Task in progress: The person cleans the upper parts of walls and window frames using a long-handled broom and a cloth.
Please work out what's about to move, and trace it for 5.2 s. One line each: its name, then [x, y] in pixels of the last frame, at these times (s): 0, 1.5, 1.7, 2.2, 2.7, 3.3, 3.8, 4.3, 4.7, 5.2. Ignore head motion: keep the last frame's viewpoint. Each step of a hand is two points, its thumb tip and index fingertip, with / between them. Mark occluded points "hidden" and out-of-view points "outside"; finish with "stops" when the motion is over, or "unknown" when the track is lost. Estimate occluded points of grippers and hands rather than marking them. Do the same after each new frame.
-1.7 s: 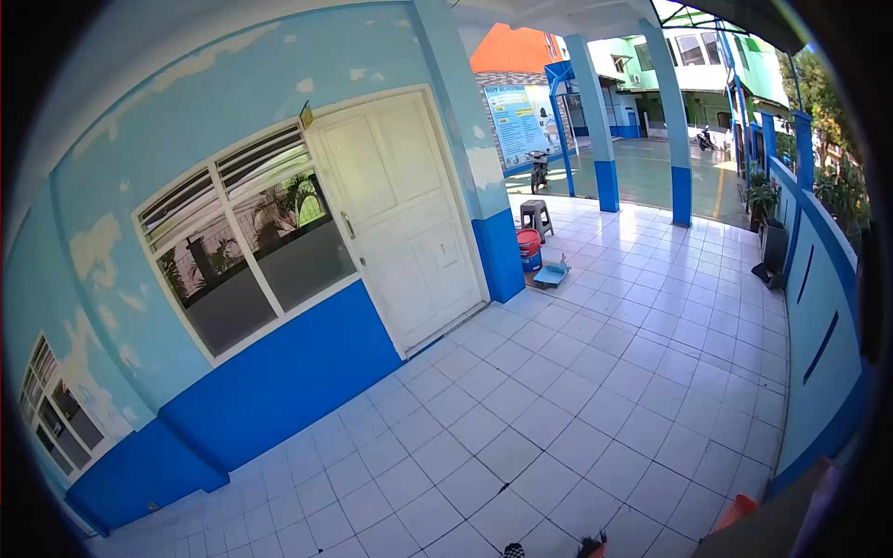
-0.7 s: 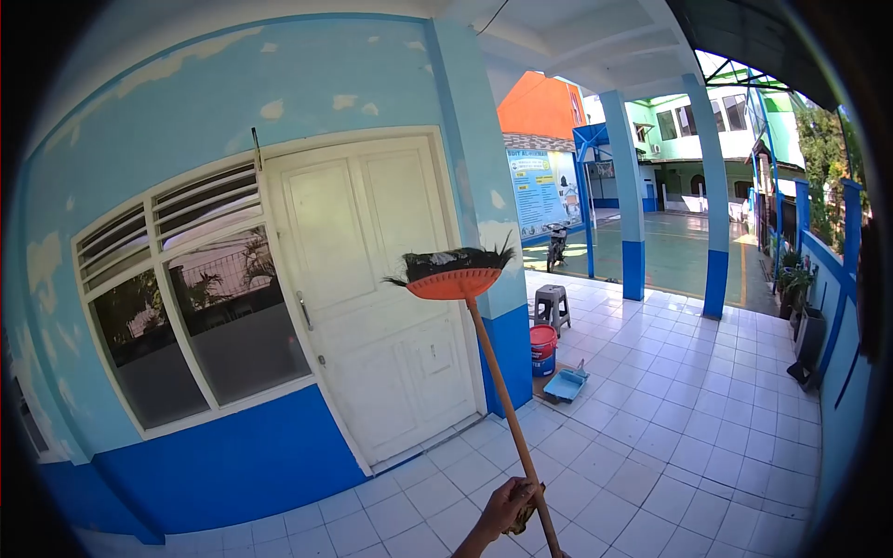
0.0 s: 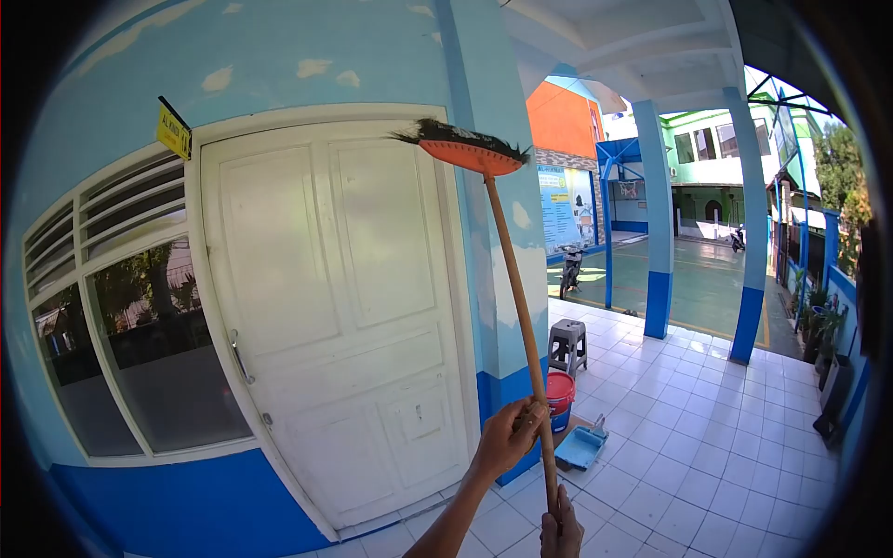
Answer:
long-handled broom with orange head: [515, 286] [536, 307] [542, 251] [551, 304] [555, 218] [545, 171] [532, 90] [516, 81] [461, 105] [459, 105]
crumpled yellow-brown cloth: [532, 418] [539, 359] [556, 368] [576, 376] [596, 342] [578, 349] [548, 340] [521, 344] [520, 360] [495, 389]
left hand: [542, 412]/[537, 409] [534, 336]/[529, 348] [550, 346]/[545, 357] [576, 354]/[567, 367] [592, 318]/[587, 333] [570, 328]/[568, 341] [541, 320]/[541, 332] [513, 331]/[514, 335] [511, 349]/[512, 354] [487, 380]/[496, 392]
right hand: [550, 516]/[565, 487] [598, 407]/[596, 394] [591, 348]/[590, 335] [608, 396]/[607, 381] [597, 301]/[594, 287] [577, 243]/[576, 229] [537, 132]/[536, 123] [518, 115]/[517, 106] [476, 155]/[472, 140] [461, 157]/[462, 144]

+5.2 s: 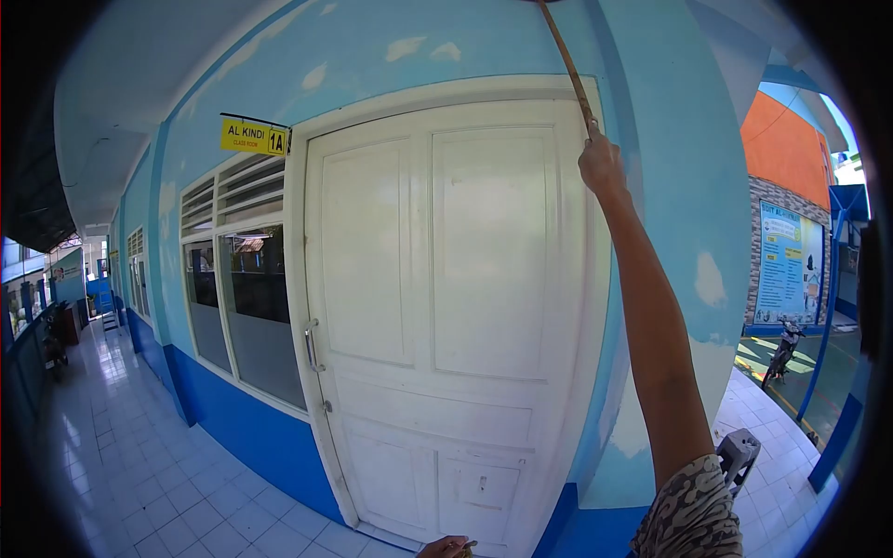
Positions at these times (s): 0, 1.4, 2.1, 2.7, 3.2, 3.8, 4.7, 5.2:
long-handled broom with orange head: [564, 53] [334, 117] [271, 160] [289, 189] [405, 72] [458, 24] [403, 16] [370, 34]
crumpled yellow-brown cloth: [462, 552] [325, 535] outside outside [279, 557] [291, 506] [319, 414] [339, 427]
left hand: [463, 535]/[461, 555] [336, 517]/[345, 517] [291, 555]/[306, 553] [274, 557]/[287, 557] [284, 542]/[296, 541] [276, 528]/[288, 530] [324, 403]/[334, 396] [339, 417]/[354, 413]
right hand: [588, 147]/[592, 125] [429, 189]/[422, 165] [363, 218]/[358, 190] [394, 263]/[385, 235] [437, 188]/[450, 162] [461, 119]/[483, 98] [414, 63]/[427, 58] [430, 63]/[430, 57]

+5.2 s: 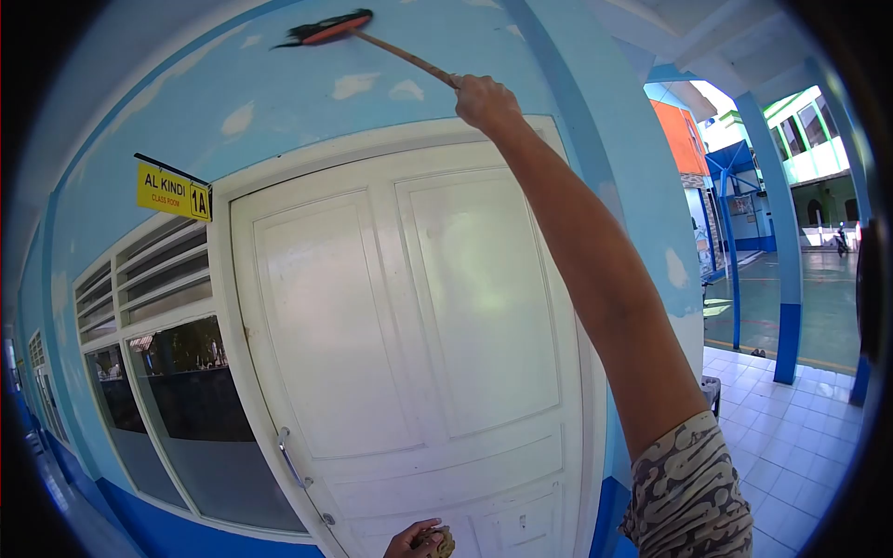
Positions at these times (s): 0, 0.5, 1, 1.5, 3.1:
long-handled broom with orange head: [391, 49] [676, 234] outside [754, 279] hidden
crumpled yellow-brown cloth: [438, 543] outside outside outside hidden
left hand: [437, 534]/[438, 520] outside outside outside unknown
right hand: [467, 95]/[459, 89] [743, 422]/[751, 385] unknown

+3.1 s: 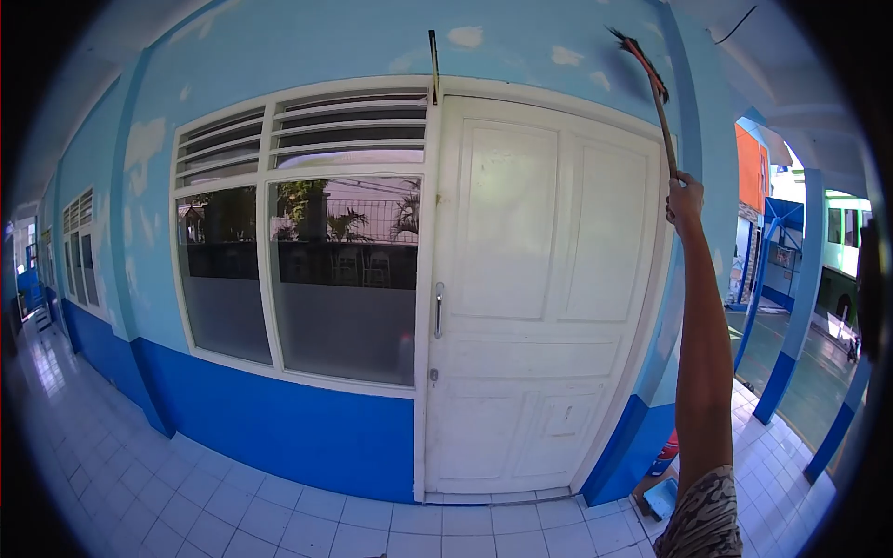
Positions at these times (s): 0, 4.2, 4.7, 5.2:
long-handled broom with orange head: hidden [225, 207] [196, 197] [209, 197]

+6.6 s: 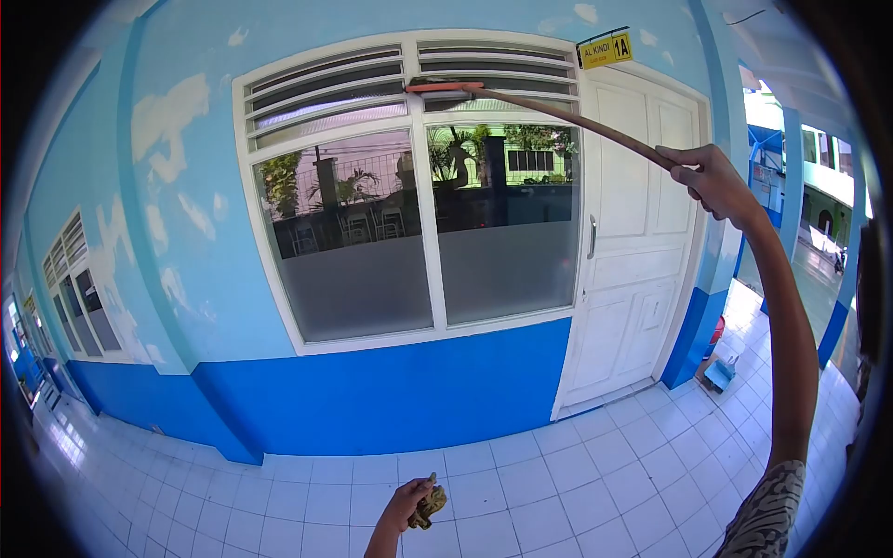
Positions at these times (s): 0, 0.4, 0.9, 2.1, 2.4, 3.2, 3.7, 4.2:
long-handled broom with orange head: [558, 112] [602, 98] [601, 105] [407, 90] [282, 227] [238, 174] [174, 213] [198, 179]
crumpled yellow-brown cloth: [428, 504] [414, 510] [329, 512] [499, 310] [428, 323] [334, 317] [271, 315] [254, 406]
left hand: [429, 482]/[433, 484] [417, 490]/[421, 489] [333, 489]/[342, 486] [454, 224]/[515, 263] [402, 243]/[443, 268] [323, 239]/[346, 271] [240, 250]/[281, 259] [233, 363]/[268, 370]
right hand: [683, 171]/[668, 151] [687, 141]/[672, 121] [696, 179]/[692, 166] [527, 220]/[528, 187] [429, 292]/[422, 271] [324, 304]/[328, 282] [251, 258]/[253, 239] [248, 204]/[256, 186]

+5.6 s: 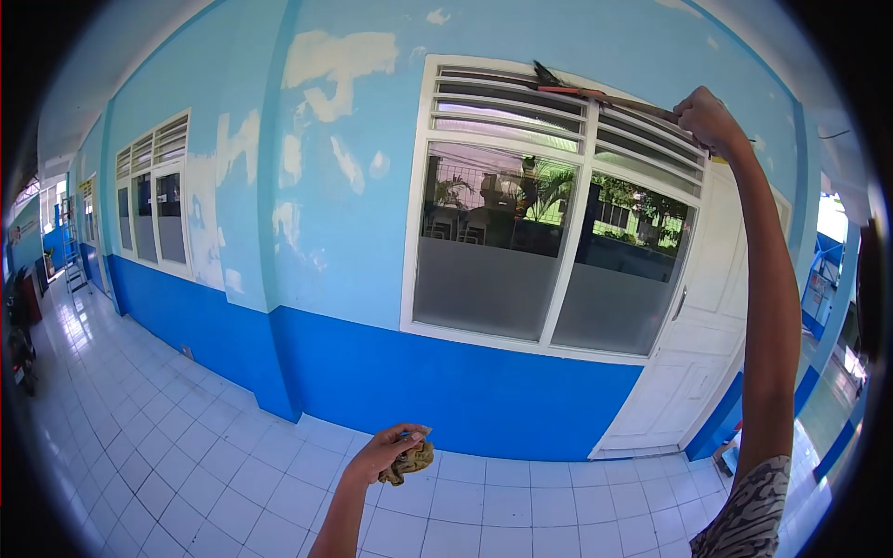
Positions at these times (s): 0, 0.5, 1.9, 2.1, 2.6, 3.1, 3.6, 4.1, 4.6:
long-handled broom with orange head: [614, 100] [490, 58] [656, 155] [598, 197] [569, 163] [655, 122] [572, 88] [381, 123] [480, 56]
crumpled yellow-brown cloth: [407, 459] [402, 463] [415, 468] [434, 462] [444, 456] [398, 421] [386, 351] [412, 338] [368, 329]
left hand: [423, 433]/[427, 433] [409, 437]/[415, 438] [421, 443]/[426, 444] [444, 429]/[450, 432] [464, 428]/[463, 424] [409, 399]/[410, 398] [392, 332]/[393, 337] [415, 322]/[417, 327] [372, 311]/[376, 318]
right hand: [682, 112]/[678, 116] [584, 68]/[577, 60] [685, 218]/[687, 213] [624, 273]/[626, 271] [591, 310]/[598, 284] [645, 190]/[652, 180] [565, 127]/[571, 121] [462, 140]/[446, 128] [486, 91]/[492, 84]

